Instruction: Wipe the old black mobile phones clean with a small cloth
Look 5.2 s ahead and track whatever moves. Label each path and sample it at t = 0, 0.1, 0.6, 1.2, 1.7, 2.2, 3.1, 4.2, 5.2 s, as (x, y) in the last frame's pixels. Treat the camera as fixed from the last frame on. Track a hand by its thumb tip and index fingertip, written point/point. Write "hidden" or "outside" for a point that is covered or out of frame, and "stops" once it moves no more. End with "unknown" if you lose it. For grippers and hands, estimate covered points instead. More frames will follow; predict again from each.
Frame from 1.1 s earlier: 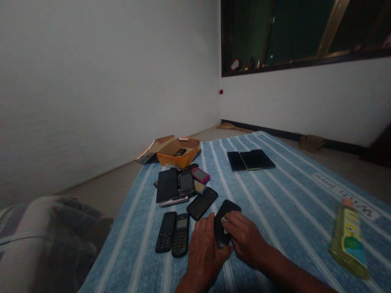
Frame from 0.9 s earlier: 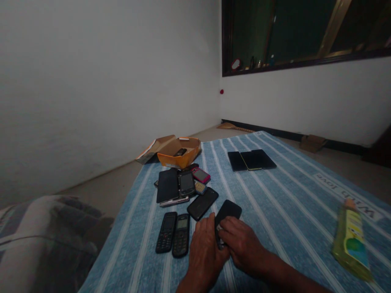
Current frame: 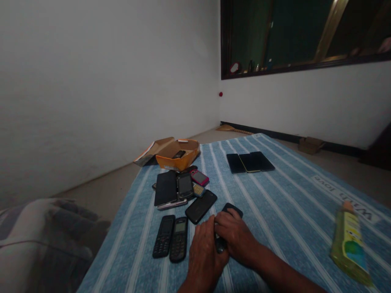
black smartphone: (227, 225) (224, 227) (225, 228) (225, 226) (227, 223) (229, 220) (237, 208) (239, 210) (240, 209)
small white cloth: (216, 223) (218, 221) (230, 209) (234, 214) (226, 232) (231, 224) (236, 218) (238, 216) (236, 215)
left hand: (219, 243)/(216, 217) (219, 245)/(217, 217) (220, 250)/(219, 221) (220, 245)/(214, 216) (220, 240)/(215, 215) (226, 236)/(219, 211) (240, 229)/(229, 205) (243, 229)/(232, 210) (241, 232)/(233, 211)
right hand: (215, 233)/(212, 233) (219, 227)/(214, 227) (235, 215)/(226, 213) (242, 223)/(229, 218) (233, 237)/(223, 235) (237, 227)/(229, 228) (239, 220)/(234, 223) stops

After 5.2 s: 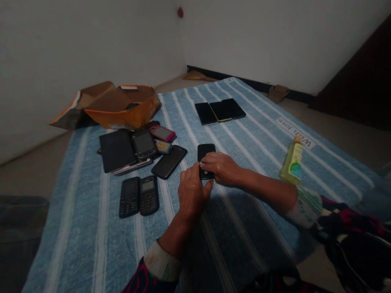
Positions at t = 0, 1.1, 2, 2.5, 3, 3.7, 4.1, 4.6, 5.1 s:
black smartphone: (207, 161) (213, 166) (214, 168) (211, 170) stops
small white cloth: (203, 167) (213, 155) (216, 156) stops
left hand: (209, 179)/(200, 164) (197, 164)/(209, 150) (199, 172)/(206, 157) (203, 184)/(197, 168) stops
right hand: (207, 172)/(202, 172) (220, 158)/(207, 158) stops

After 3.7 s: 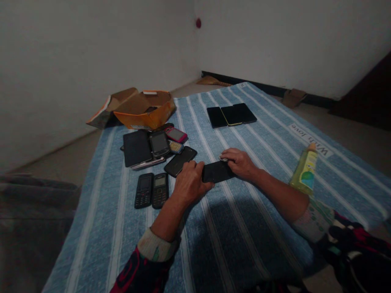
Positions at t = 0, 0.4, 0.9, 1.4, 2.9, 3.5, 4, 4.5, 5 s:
black smartphone: (218, 171) (217, 171) (216, 172) (217, 172) (216, 172) (214, 169) (213, 167) (210, 168) (208, 172)
small white cloth: (224, 159) (224, 159) (223, 160) (223, 160) (223, 162) (211, 173) (210, 172) (214, 168) (211, 164)
right hand: (230, 162)/(218, 160) (231, 162)/(218, 161) (230, 162)/(217, 161) (230, 162)/(217, 161) (228, 163)/(218, 163) (216, 175)/(210, 178) (216, 176)/(210, 178) (219, 173)/(211, 172) (216, 166)/(209, 168)

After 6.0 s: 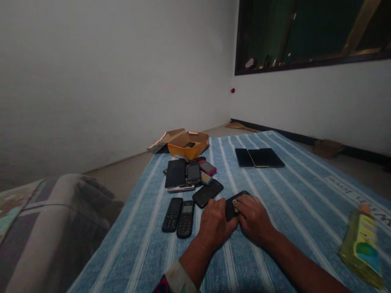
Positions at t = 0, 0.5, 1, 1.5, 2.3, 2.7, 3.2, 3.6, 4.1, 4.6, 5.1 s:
black smartphone: (236, 205) (236, 201) (238, 199) (234, 198) (234, 194) (231, 199) (232, 198) (231, 196) (232, 199) stops
small white cloth: (236, 205) (237, 201) (247, 191) (242, 192) (228, 202) (240, 191) (246, 187) (230, 200) (241, 191) (239, 193) (248, 193)
left hand: (232, 216)/(227, 208) (232, 207)/(225, 209) (230, 203)/(225, 209) (227, 202)/(224, 206) (222, 205)/(224, 206) (225, 206)/(225, 209) (229, 206)/(228, 211) (229, 206)/(227, 211) (231, 210)/(228, 215) stops
right hand: (241, 209)/(233, 209) (242, 207)/(233, 202) (251, 197)/(241, 189) (249, 199)/(237, 190) (236, 211)/(224, 201) (247, 198)/(236, 189) (251, 193)/(242, 185) (237, 207)/(226, 198) (247, 198)/(237, 190) (245, 200)/(234, 193) (248, 193)/(245, 188)

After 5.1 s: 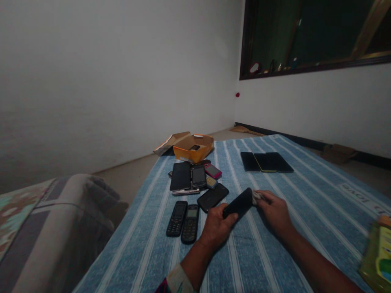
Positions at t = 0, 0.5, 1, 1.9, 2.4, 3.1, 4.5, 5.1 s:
black smartphone: (238, 205) (239, 205) (239, 201) (246, 214) (235, 222) (231, 225) (228, 218) (228, 219)
small white cloth: (255, 198) (260, 196) (259, 201) (263, 199) (250, 202) (225, 195) (232, 190) (231, 191)
left hand: (236, 215)/(234, 220) (237, 213)/(234, 215) (237, 209)/(234, 209) (244, 215)/(239, 223) (238, 205)/(238, 209) (232, 201)/(234, 205) (230, 200)/(229, 206) (230, 201)/(229, 205)
right hand: (256, 198)/(252, 193) (259, 196)/(255, 190) (259, 195)/(255, 193) (258, 197)/(257, 201) (245, 198)/(245, 203) (225, 199)/(219, 195) (230, 189)/(236, 200) (229, 190)/(235, 201)

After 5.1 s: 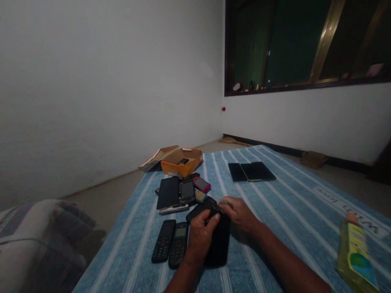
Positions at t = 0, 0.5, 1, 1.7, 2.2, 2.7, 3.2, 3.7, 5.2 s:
black smartphone: (219, 235) (216, 232) (216, 231) (211, 226) (214, 228) (210, 225) (206, 222) hidden (206, 222)
small white cloth: (221, 204) (223, 205) (222, 206) (218, 212) (220, 208) (218, 212) (215, 215) stops
left hand: (220, 215)/(220, 220) (215, 211)/(215, 218) (212, 210)/(212, 217) (206, 206)/(207, 211) (210, 208)/(210, 215) (205, 205)/(206, 210) (201, 203)/(201, 204) unknown
right hand: (219, 203)/(225, 215) (219, 198)/(224, 210) (220, 198)/(219, 210) (216, 203)/(214, 216) (219, 200)/(217, 213) (215, 204)/(215, 217) (212, 208)/(214, 222) (211, 211)/(215, 225) (213, 208)/(213, 223)

